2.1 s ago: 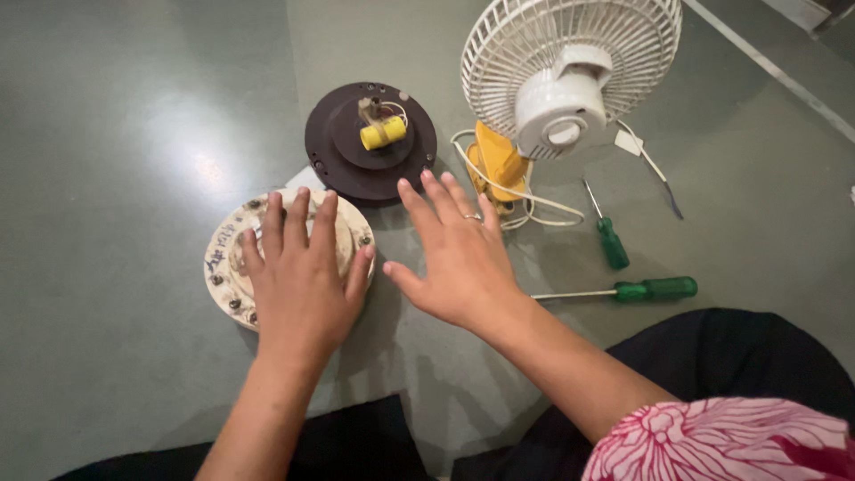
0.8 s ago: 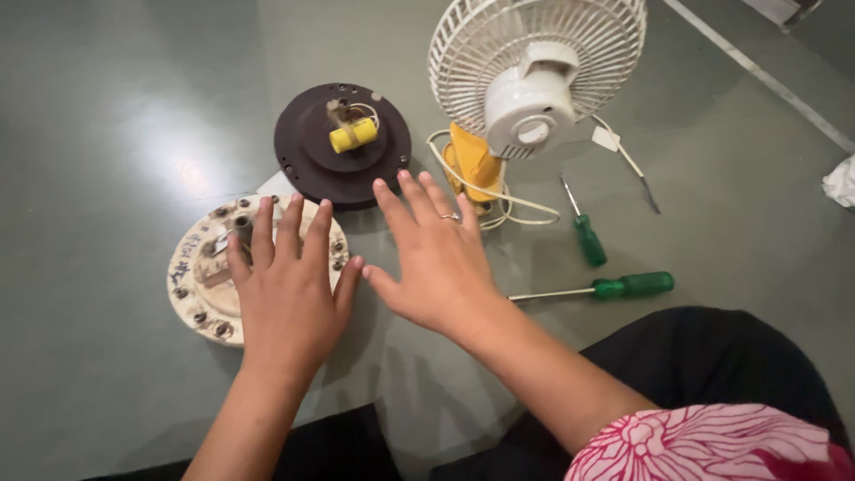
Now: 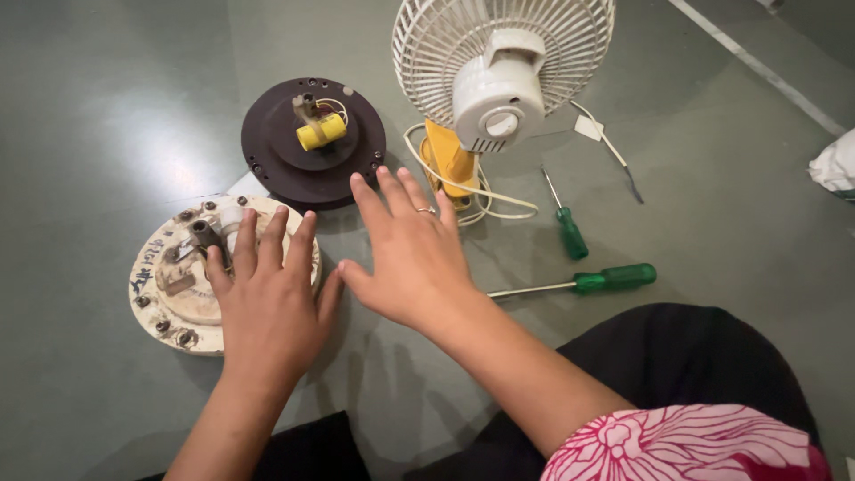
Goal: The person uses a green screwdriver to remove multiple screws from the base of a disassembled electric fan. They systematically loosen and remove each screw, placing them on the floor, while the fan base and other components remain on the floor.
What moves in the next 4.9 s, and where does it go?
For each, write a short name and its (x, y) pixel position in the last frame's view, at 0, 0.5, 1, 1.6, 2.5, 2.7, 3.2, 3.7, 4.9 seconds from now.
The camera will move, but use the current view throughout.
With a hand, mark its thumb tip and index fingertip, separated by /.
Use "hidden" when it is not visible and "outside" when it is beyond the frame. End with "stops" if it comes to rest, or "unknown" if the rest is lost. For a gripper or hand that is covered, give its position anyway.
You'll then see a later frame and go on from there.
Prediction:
short green-handled screwdriver: (568, 224) (568, 224) (568, 224) (568, 224) (568, 224) (568, 224) (565, 237) (592, 215) (330, 187)
left hand: (339, 272)/(309, 214) (337, 267)/(300, 211) (352, 260)/(327, 202) (446, 235)/(442, 166) (568, 221)/(554, 185) (567, 235)/(578, 204) (555, 265)/(575, 258) (595, 225)/(581, 207) (292, 248)/(273, 206)
right hand: (345, 268)/(361, 174) (344, 270)/(361, 179) (358, 258)/(372, 181) (447, 228)/(455, 172) (594, 204)/(578, 188) (593, 197)/(579, 185) (602, 193)/(585, 179) (592, 189)/(586, 168) (347, 145)/(336, 162)

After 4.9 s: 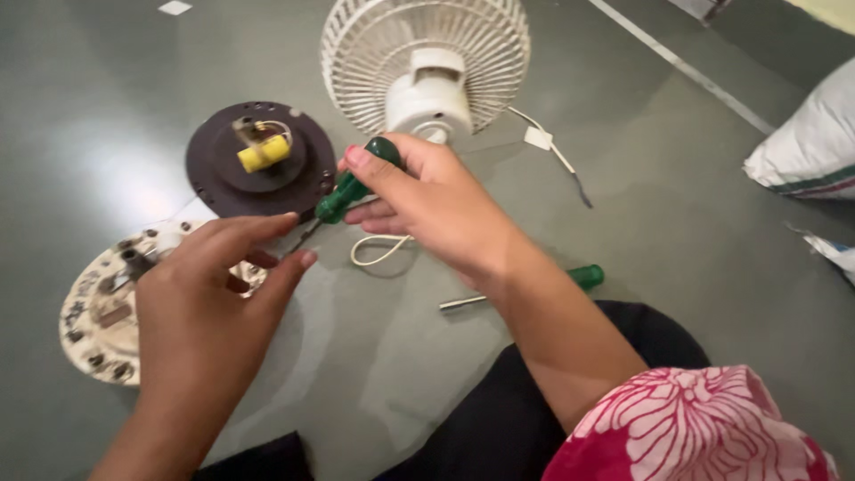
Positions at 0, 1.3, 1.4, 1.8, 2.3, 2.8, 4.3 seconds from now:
short green-handled screwdriver: (345, 195) (308, 230) (308, 229) (308, 226) (300, 230) (272, 246) (265, 263)
round cream fan motor base: (160, 302) (160, 302) (160, 302) (160, 302) (160, 302) (160, 302) (173, 284)
left hand: (307, 258)/(286, 217) (273, 306)/(270, 300) (266, 304)/(268, 300) (274, 298)/(267, 291) (274, 299)/(269, 292) (273, 302)/(269, 296) (258, 324)/(219, 346)
right hand: (360, 152)/(346, 170) (307, 198)/(320, 216) (306, 198)/(321, 216) (305, 193)/(321, 210) (291, 202)/(317, 215) (248, 255)/(279, 241) (242, 288)/(258, 253)

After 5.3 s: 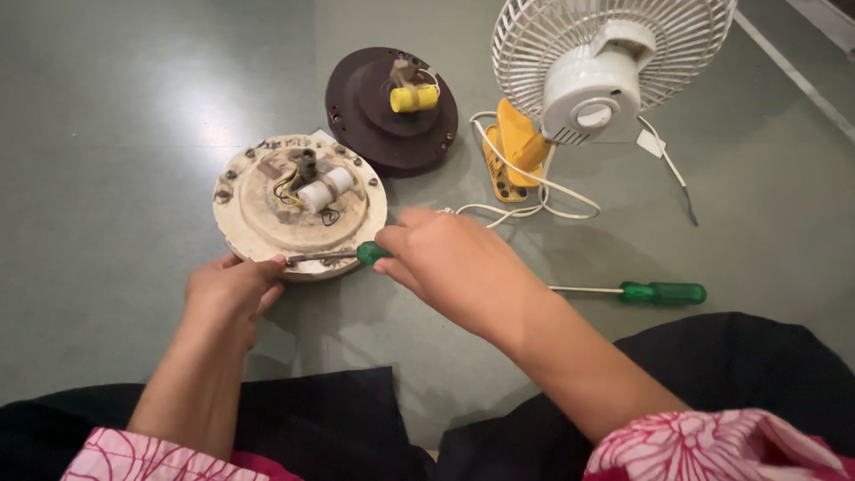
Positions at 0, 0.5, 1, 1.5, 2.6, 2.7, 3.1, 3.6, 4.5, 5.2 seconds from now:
short green-handled screwdriver: (370, 254) (373, 249) (410, 214) (406, 202) (384, 216) (385, 216) (367, 220) (378, 214) stops
left hand: (281, 259)/(269, 252) (290, 262)/(285, 262) (337, 261)/(304, 306) (344, 257)/(334, 242) (339, 263)/(337, 242) (343, 271)/(336, 244) (342, 268)/(336, 245) (344, 272)/(338, 249) (349, 253)/(338, 238) (347, 254)/(337, 239)
right hand: (377, 273)/(388, 252) (375, 266)/(382, 238) (419, 220)/(432, 199) (413, 205)/(424, 172) (392, 224)/(395, 192) (392, 226)/(392, 195) (372, 239)/(365, 201) (353, 230)/(381, 189) (386, 228)/(389, 192) (379, 232)/(385, 198)

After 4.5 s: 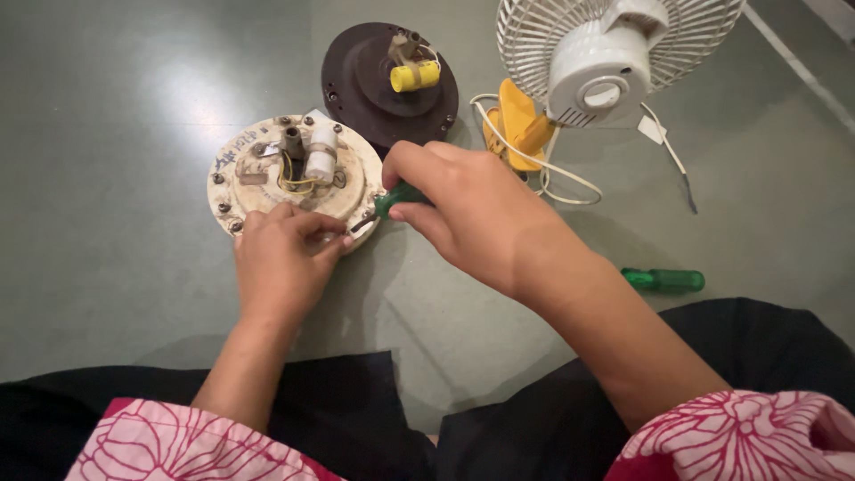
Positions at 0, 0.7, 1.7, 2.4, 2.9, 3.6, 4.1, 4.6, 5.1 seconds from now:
short green-handled screwdriver: (391, 202) (386, 205) (392, 207) (385, 218) (372, 219) (369, 227) (355, 229) (352, 234) (381, 218)
left hand: (348, 243)/(337, 228) (346, 243)/(336, 228) (339, 240)/(341, 228) (343, 248)/(338, 231) (348, 257)/(339, 237) (347, 260)/(334, 239) (344, 255)/(308, 227) (344, 253)/(298, 218) (318, 188)/(273, 146)
right hand: (392, 217)/(396, 179) (385, 220)/(391, 185) (394, 201)/(418, 179) (397, 234)/(386, 206) (385, 232)/(379, 208) (366, 237)/(382, 221) (350, 235)/(371, 228) (346, 242)/(367, 234) (376, 224)/(386, 206)

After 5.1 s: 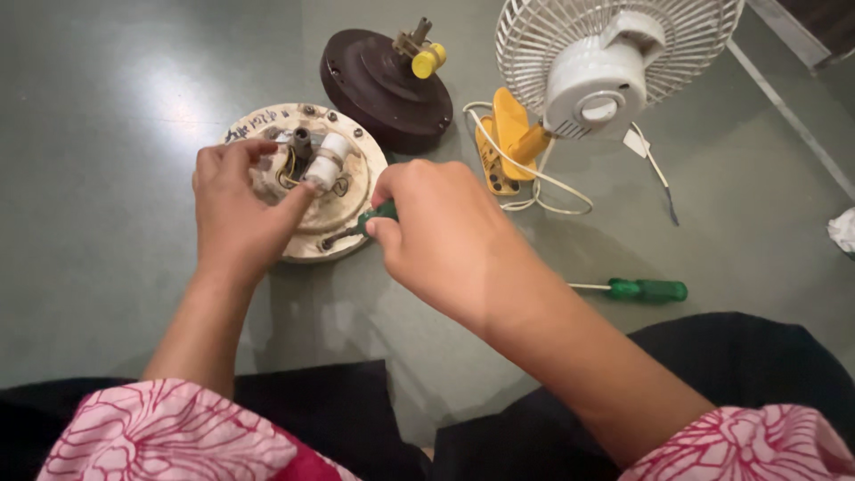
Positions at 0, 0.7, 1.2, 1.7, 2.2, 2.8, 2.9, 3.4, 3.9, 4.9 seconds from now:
short green-handled screwdriver: (374, 219) (365, 216) (335, 222) (337, 224) (338, 226) (340, 224) (335, 221) (397, 248) (418, 225) (424, 209)
round cream fan motor base: (305, 180) (296, 169) (290, 159) (287, 154) (286, 152) (282, 148) (281, 147) (283, 153) (290, 151) (298, 162)
left hand: (308, 188)/(265, 145) (345, 177)/(304, 129) (350, 170)/(313, 115) (344, 163)/(315, 106) (354, 171)/(314, 114) (351, 159)/(304, 104) (351, 159)/(304, 102) (352, 164)/(290, 89) (324, 198)/(294, 187) (338, 229)/(336, 217)
right hand: (369, 224)/(379, 207) (406, 210)/(407, 210) (382, 218)/(395, 225) (370, 235)/(362, 232) (344, 243)/(372, 224) (350, 237)/(377, 218) (353, 230)/(380, 215) (389, 259)/(402, 239) (422, 228)/(431, 226) (411, 197)/(436, 199)

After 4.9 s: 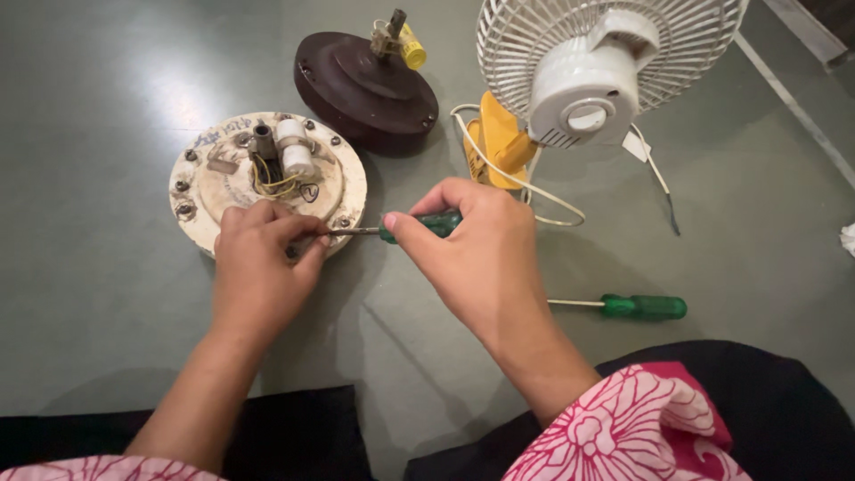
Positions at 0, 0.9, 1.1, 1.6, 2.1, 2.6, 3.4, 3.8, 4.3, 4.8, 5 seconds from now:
short green-handled screwdriver: (405, 230) (381, 249) (371, 257) (357, 225) (360, 224) (359, 229) (366, 223) (378, 219) (374, 222) (347, 226) (341, 219)
left hand: (322, 243)/(320, 231) (317, 255)/(306, 241) (325, 258)/(309, 244) (324, 257)/(304, 243) (323, 259)/(305, 241) (323, 262)/(304, 242) (303, 253)/(312, 235) (298, 252)/(310, 238) (302, 258)/(311, 238) (307, 256)/(313, 239) (309, 259)/(314, 239)
right hand: (390, 218)/(417, 219) (371, 251)/(393, 231) (362, 257)/(382, 241) (328, 234)/(363, 185) (340, 226)/(374, 198) (337, 231)/(370, 201) (342, 226)/(375, 198) (357, 201)/(398, 189) (338, 220)/(372, 201) (322, 232)/(352, 189) (318, 239)/(324, 190)

